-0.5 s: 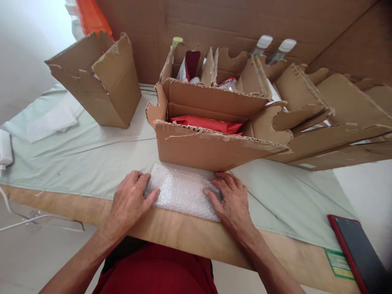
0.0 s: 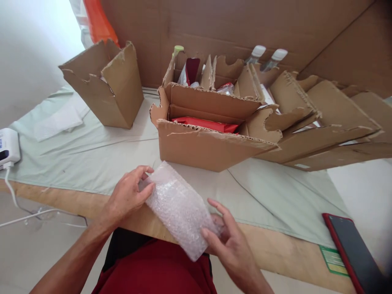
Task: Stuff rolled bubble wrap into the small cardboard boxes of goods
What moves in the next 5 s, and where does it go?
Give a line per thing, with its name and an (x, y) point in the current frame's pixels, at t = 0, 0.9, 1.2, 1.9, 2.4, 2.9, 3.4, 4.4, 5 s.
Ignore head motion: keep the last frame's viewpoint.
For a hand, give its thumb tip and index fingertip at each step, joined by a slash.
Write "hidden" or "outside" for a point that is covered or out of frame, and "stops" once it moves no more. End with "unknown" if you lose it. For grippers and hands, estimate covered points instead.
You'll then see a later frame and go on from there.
large bubble wrap sheet: (181, 210) (176, 217) (178, 211) (179, 202) (178, 200) (179, 201) (180, 197) (182, 217) (210, 213)
left hand: (151, 182)/(152, 174) (156, 245)/(176, 237) (163, 235)/(174, 229) (161, 211)/(167, 200) (162, 208)/(168, 196) (169, 202)/(175, 192) (169, 195)/(171, 184) (170, 219)/(178, 187) (178, 199)/(184, 169)
right hand: (205, 225)/(205, 201) (189, 256)/(184, 230) (204, 251)/(210, 216) (190, 216)/(186, 197) (189, 225)/(175, 214) (187, 210)/(175, 207) (188, 194)/(188, 180) (188, 220)/(185, 211) (232, 212)/(218, 202)

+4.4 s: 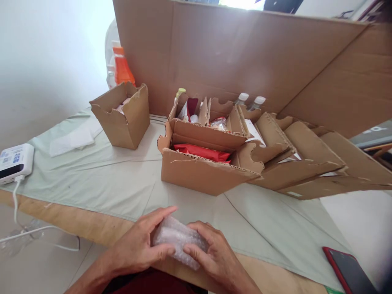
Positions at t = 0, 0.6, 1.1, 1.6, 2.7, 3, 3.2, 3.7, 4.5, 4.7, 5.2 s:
cardboard box of red snack bags: (205, 159) (205, 159) (205, 164) (205, 168) (205, 160) (203, 184) (181, 176) (218, 140) (225, 150) (159, 160) (124, 155)
large bubble wrap sheet: (179, 242) (208, 234) (191, 186) (178, 148) (124, 170) stops
left hand: (167, 243)/(176, 209) (177, 220)/(182, 192) (176, 177)/(185, 177) (175, 179)/(185, 176) (183, 168)/(174, 154) (168, 194)/(163, 189) (138, 198)/(133, 191) (139, 160)/(135, 126) (160, 167)/(152, 137) (123, 184)/(118, 168) (129, 212)/(97, 188)
right hand: (184, 245)/(181, 236) (225, 236)/(212, 225) unknown

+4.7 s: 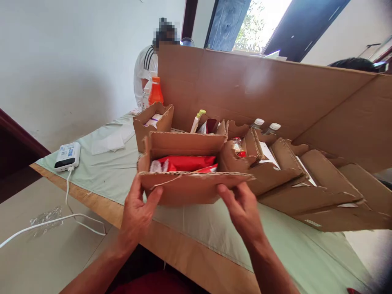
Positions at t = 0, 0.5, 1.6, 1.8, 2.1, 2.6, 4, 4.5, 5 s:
cardboard box of red snack bags: (187, 170) (155, 162) (180, 133) stops
cardboard box of white and purple packs: (153, 123) (153, 123) (153, 123) (153, 123) (149, 126) (151, 157) (225, 185) stops
small bubble wrap sheet: (108, 144) (108, 144) (108, 144) (108, 144) (108, 144) (108, 144) (114, 142) (113, 141) (152, 198)
left hand: (162, 184)/(156, 172) (157, 209)/(136, 185) (164, 188)/(166, 180) (142, 195)/(146, 188) (137, 195)/(142, 187) (125, 193)/(109, 178) (116, 144)/(112, 139) (113, 143)/(111, 142) (164, 210)/(168, 212)
right hand: (221, 183)/(219, 176) (180, 152)/(188, 142) (184, 165)/(181, 164) (167, 152)/(167, 144) (150, 130)/(147, 129) (174, 169)/(171, 170) unknown

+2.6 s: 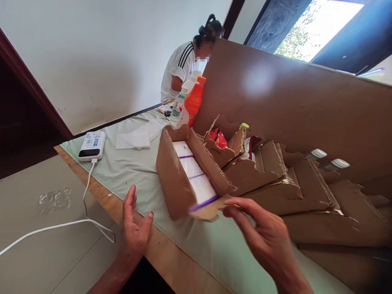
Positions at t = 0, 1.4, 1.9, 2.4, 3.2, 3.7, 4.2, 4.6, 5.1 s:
cardboard box of white and purple packs: (189, 174) (277, 231) (277, 231) (277, 231) (277, 231) (277, 231) (285, 223) (294, 228) (294, 228)
small bubble wrap sheet: (132, 140) (140, 140) (139, 139) (184, 226) (231, 266) (244, 279) (244, 279) (244, 279) (236, 275)
left hand: (150, 209)/(135, 187) (143, 144)/(139, 136) (139, 141)/(138, 140) (197, 247)/(203, 252) (232, 281)/(242, 277) (227, 223)/(221, 197) (233, 214)/(229, 194) (226, 237)/(219, 222) (220, 242)/(217, 236)

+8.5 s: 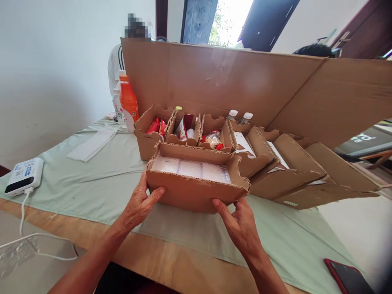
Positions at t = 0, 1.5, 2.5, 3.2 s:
cardboard box of white and purple packs: (195, 178) (180, 156) (110, 136) (129, 130)
left hand: (162, 183)/(156, 163) (142, 173)/(118, 138) (112, 160)/(90, 143) (136, 169)/(140, 165)
right hand: (215, 194)/(218, 184) (201, 175)/(211, 161) (133, 174)/(129, 168) (126, 174)/(128, 170)

